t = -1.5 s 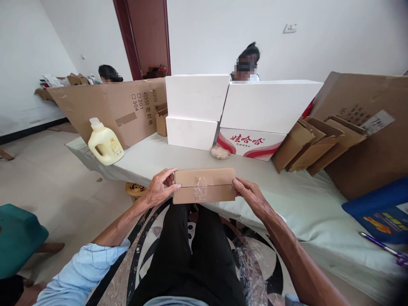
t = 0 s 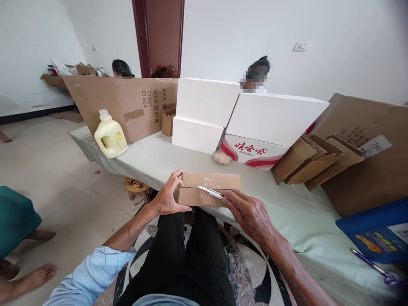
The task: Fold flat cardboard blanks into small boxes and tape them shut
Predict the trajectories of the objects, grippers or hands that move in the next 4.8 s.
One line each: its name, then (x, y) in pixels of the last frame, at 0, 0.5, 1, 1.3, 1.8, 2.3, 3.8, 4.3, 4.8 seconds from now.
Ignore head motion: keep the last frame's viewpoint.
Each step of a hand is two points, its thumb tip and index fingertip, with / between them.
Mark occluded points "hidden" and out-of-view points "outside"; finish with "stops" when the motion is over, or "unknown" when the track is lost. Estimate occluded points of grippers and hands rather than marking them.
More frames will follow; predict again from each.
white utility knife: (214, 193) (214, 195) (213, 193) (219, 191) (259, 202) (268, 216) stops
left hand: (190, 208)/(181, 189) (189, 210)/(183, 191) (189, 211)/(184, 192) (188, 209)/(182, 191) (185, 210)/(186, 188) (183, 207)/(186, 176) (198, 181)/(200, 187) (197, 183)/(196, 190) (193, 188)/(190, 193)
right hand: (226, 198)/(219, 194) (227, 198)/(223, 198) (224, 193)/(218, 195) (240, 194)/(227, 193) (263, 205)/(258, 202) (219, 198)/(217, 189) (215, 185)/(211, 190) (216, 186)/(212, 192) (214, 189)/(212, 196)

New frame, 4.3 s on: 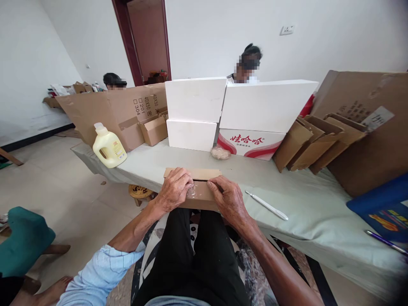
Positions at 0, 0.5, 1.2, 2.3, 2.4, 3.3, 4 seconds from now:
small brown cardboard box: (198, 189) (196, 190) (193, 201) (192, 203) (193, 202) (192, 205) (195, 210)
left hand: (191, 181)/(191, 188) (183, 186)/(181, 192) (186, 179)/(185, 180) (187, 194)/(189, 199) (187, 194)/(188, 200) (186, 195)/(184, 202) (191, 171)/(187, 178)
right hand: (210, 182)/(208, 188) (209, 185)/(208, 192) (211, 205)/(209, 209) (207, 208)/(205, 211) (205, 206)/(203, 206) (205, 198)/(205, 213) (212, 211)/(212, 223)

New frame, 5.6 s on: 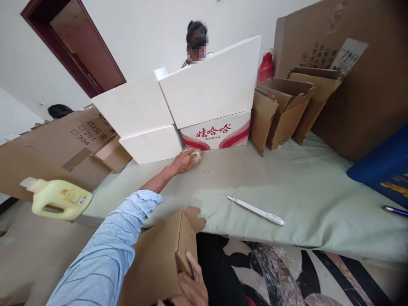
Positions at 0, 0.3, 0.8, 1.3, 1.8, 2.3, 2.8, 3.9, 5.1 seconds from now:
small brown cardboard box: (164, 257) (148, 265) (141, 255) (146, 237) (141, 237) (149, 239) (159, 232) (286, 146) (321, 137)
left hand: (194, 163)/(198, 157) (150, 191)/(158, 183) (111, 280)/(125, 261) (121, 286)/(132, 236) (121, 264)/(123, 232) (119, 257)/(111, 229) (128, 250)/(115, 222) (135, 230)/(134, 214) (178, 260)/(176, 256)
right hand: (167, 288)/(159, 296) (162, 272)/(162, 288) (155, 245)/(161, 252) (171, 265)/(163, 241) (156, 255)/(154, 228) (172, 229)/(180, 205) (183, 232)/(192, 202) (319, 228)/(338, 259) (332, 167)/(327, 179)

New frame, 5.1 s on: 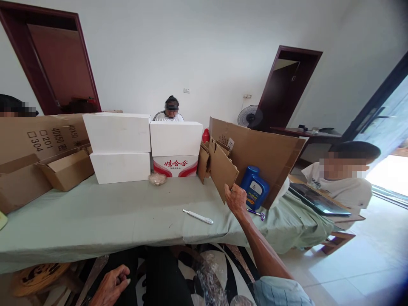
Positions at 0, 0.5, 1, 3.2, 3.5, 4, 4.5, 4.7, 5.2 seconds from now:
small brown cardboard box: (222, 172) (222, 153) hidden hidden hidden hidden hidden hidden hidden
small brown cardboard box: (68, 170) (68, 170) (68, 170) (68, 170) (75, 162) (70, 166) (105, 203) (133, 209) (142, 222)
left hand: (133, 278)/(128, 279) (128, 277)/(128, 279) (130, 274)/(127, 280) (99, 220)/(100, 217) (63, 171)/(55, 158) (55, 171)/(55, 171) (71, 214)/(68, 219) (97, 219)/(93, 225) (109, 228)/(109, 200)
right hand: (226, 185)/(225, 191) (226, 162)/(228, 168) unknown

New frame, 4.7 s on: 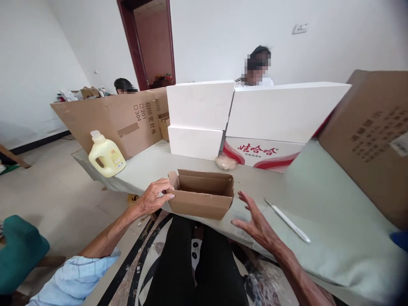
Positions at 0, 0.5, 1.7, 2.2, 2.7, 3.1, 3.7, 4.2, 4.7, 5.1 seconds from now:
white utility knife: (289, 222) (289, 222) (280, 216) (262, 210) (228, 223) (221, 223) (274, 208) (310, 260) stops
small brown cardboard box: (201, 194) (208, 212) (208, 205) (210, 205) (207, 206) (209, 209) (210, 203) (209, 205) (202, 216) (203, 214)
left hand: (173, 193)/(170, 196) (182, 206)/(184, 179) (186, 225)/(173, 193) (188, 225)/(172, 202) (189, 226)/(175, 203) (190, 228)/(177, 205) (187, 225)/(174, 193) (182, 228)/(176, 197) (175, 206)/(167, 209) (193, 223)/(195, 216)
right hand: (233, 217)/(239, 191) (238, 220)/(242, 197) (280, 222)/(283, 225) (270, 218)/(263, 213) (241, 224)/(234, 217) (239, 219)/(238, 223) (280, 210)/(275, 204) (266, 213)/(263, 202) (223, 217)/(220, 214) (218, 213)/(218, 216)

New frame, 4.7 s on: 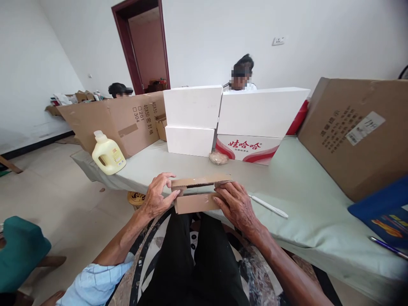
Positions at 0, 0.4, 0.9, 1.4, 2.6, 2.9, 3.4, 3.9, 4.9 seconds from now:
small brown cardboard box: (199, 195) (199, 194) (199, 193) (197, 191) (205, 186) (207, 185) (201, 182) (200, 189) (304, 156)
left hand: (176, 190)/(170, 191) (192, 203)/(193, 196) (187, 184)/(193, 186) (186, 177)/(200, 180) (172, 204)/(171, 182) (177, 198)/(168, 176) (179, 189)/(165, 170) (177, 172)/(162, 165) (194, 200)/(192, 202)
right hand: (216, 195)/(213, 194) (212, 193)/(211, 196) (210, 192)/(209, 193) (201, 196)/(207, 201) (225, 193)/(226, 176) (227, 188)/(238, 170) (222, 195)/(222, 189) (224, 208)/(231, 215) (305, 174)/(300, 178)

